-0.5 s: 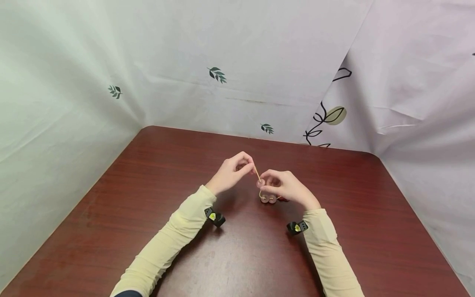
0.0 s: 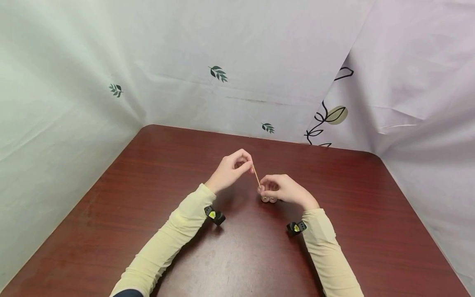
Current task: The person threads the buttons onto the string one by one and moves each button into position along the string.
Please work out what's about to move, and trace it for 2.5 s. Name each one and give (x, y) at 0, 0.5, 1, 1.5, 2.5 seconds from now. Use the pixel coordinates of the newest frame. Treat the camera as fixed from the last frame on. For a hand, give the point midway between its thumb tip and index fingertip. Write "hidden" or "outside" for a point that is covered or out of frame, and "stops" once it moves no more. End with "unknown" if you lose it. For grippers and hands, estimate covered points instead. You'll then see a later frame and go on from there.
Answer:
yellow string: (257, 178) (255, 180) (249, 186) (247, 187) (240, 187)
left hand: (249, 164) (245, 166) (235, 173) (226, 177) (218, 178)
right hand: (258, 194) (259, 197) (258, 200) (258, 200) (272, 192)

